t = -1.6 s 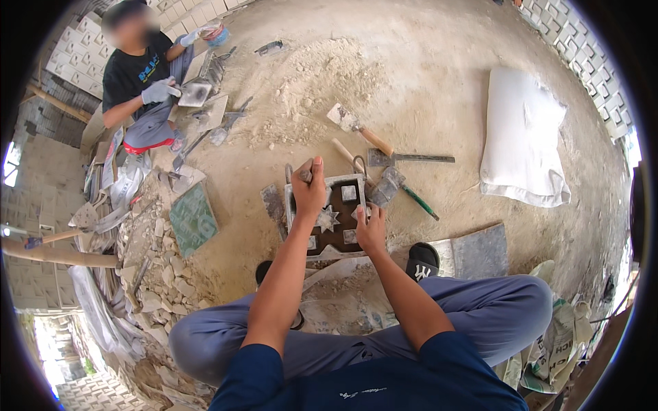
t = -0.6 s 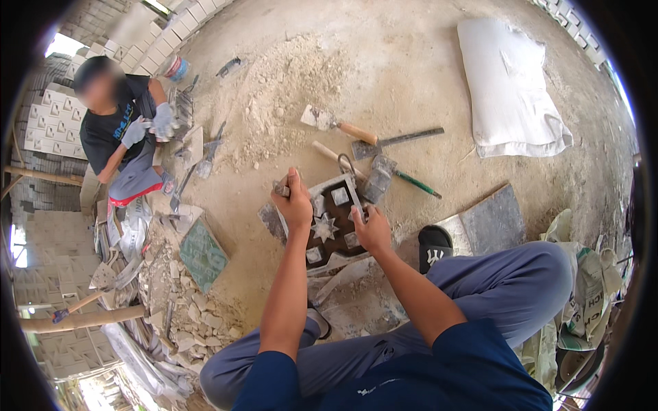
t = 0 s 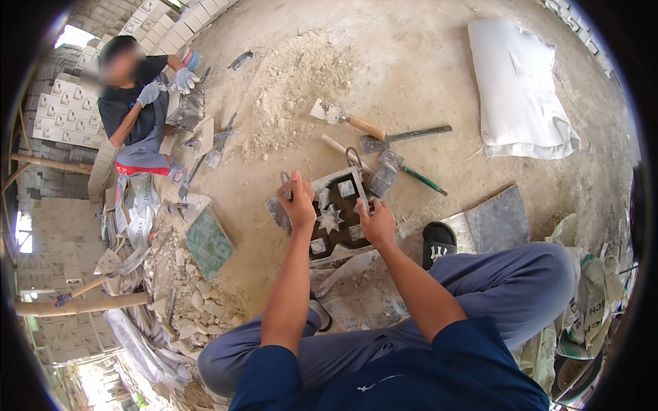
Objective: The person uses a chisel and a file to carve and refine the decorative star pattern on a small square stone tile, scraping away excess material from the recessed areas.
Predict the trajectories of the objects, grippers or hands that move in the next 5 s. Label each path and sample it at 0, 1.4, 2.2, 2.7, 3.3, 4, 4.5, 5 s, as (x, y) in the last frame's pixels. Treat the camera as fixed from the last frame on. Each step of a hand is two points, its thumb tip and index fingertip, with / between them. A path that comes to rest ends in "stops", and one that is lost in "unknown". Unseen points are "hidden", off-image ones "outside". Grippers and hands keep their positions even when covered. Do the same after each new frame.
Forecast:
metal chisel-like tamping tool: (288, 193) (320, 196) (336, 197) (342, 197) (344, 194) (343, 196) (341, 197) (351, 200)
left hand: (289, 172)/(301, 197) (287, 183)/(306, 197) (299, 184)/(323, 200) (322, 172)/(336, 194) (335, 165)/(334, 192) (319, 156)/(326, 180) (316, 167)/(324, 194) (331, 188)/(336, 211)
right hand: (359, 202)/(372, 206) (363, 201)/(375, 203) (373, 194)/(371, 202) stops

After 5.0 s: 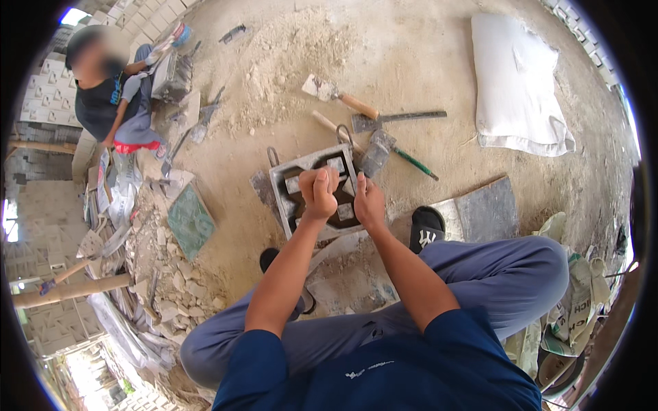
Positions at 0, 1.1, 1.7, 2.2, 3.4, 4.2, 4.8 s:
metal chisel-like tamping tool: (339, 180) (328, 180) (325, 180) (327, 183) (304, 163) (313, 168) (310, 170)
left hand: (319, 167)/(323, 191) (305, 158)/(309, 183) (303, 147)/(307, 175) (305, 148)/(308, 175) (259, 139)/(287, 162) (271, 136)/(287, 163) (267, 147)/(286, 172)

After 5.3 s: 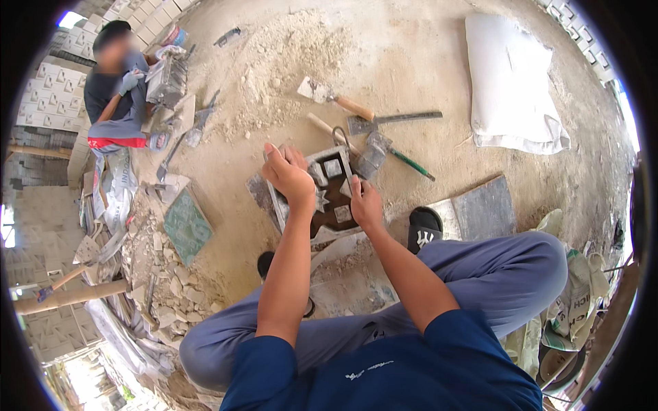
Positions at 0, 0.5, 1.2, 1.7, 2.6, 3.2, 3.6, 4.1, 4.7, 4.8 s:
metal chisel-like tamping tool: (311, 171) (308, 171) (311, 167) (313, 185) (309, 169) (317, 176) (304, 153) (322, 179) (329, 206) (327, 205)
left hand: (266, 143)/(284, 171) (265, 149)/(281, 177) (263, 139)/(282, 166) (263, 145)/(282, 170) (270, 136)/(286, 162) (292, 125)/(304, 152) (295, 128)/(289, 108) (287, 166)/(280, 147) (311, 218)/(324, 185) (308, 230)/(324, 199)
right hand: (354, 178)/(358, 189) (354, 182)/(357, 192) (354, 179)/(357, 190) (352, 179)/(355, 190) (353, 181)/(357, 191) (353, 182)/(361, 177) (295, 158)/(291, 148) (350, 136)/(336, 168) (351, 203)/(356, 211) (343, 195)/(350, 207)

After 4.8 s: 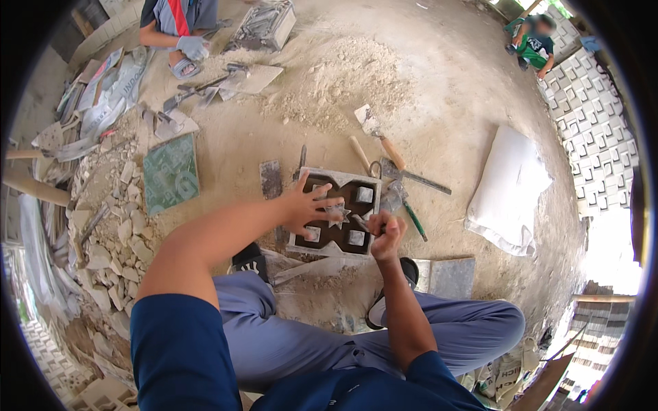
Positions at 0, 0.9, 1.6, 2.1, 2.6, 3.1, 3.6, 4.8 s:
metal chisel-like tamping tool: (368, 225) (380, 223) (373, 215) (371, 220) (376, 213) (370, 217) (367, 216) (394, 209)
left hand: (313, 238)/(342, 217) (303, 234)/(334, 217) (299, 231)/(329, 218) (299, 229)/(327, 221) stops
right hand: (398, 224)/(380, 235) (409, 206)/(385, 223) (412, 195)/(387, 217) (379, 192)/(372, 216) (416, 181)/(391, 209) (383, 185)/(383, 214) (374, 186)/(371, 211) (443, 182)/(425, 212)

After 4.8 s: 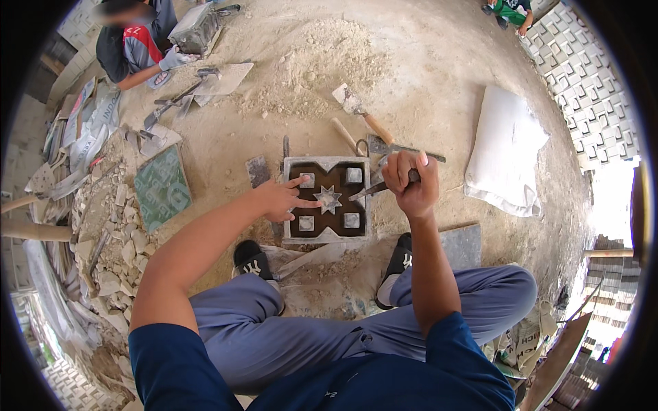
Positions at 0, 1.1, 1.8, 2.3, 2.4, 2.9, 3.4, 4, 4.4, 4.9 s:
metal chisel-like tamping tool: (378, 187) (367, 183) (360, 190) (357, 187) (359, 186) (353, 188) (356, 183) (347, 185) (357, 185) (359, 184)
right hand: (425, 151)/(412, 186) (408, 141)/(399, 181) (376, 156)/(382, 188) (374, 143)/(377, 177) (373, 151)/(376, 181) (368, 159)/(371, 188) (379, 151)/(376, 180) (366, 151)/(365, 178) (373, 154)/(371, 182) (389, 155)/(384, 185)

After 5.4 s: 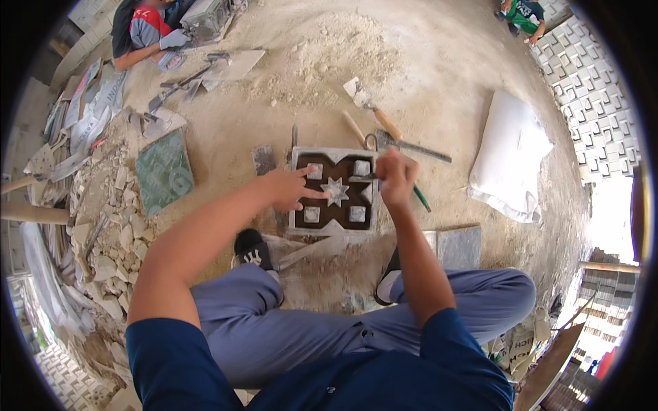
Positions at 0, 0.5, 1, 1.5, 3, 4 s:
right hand: (391, 150)/(385, 174) (385, 142)/(385, 171) (370, 142)/(379, 170) (375, 136)/(382, 168) (388, 146)/(385, 178) (375, 138)/(375, 170)

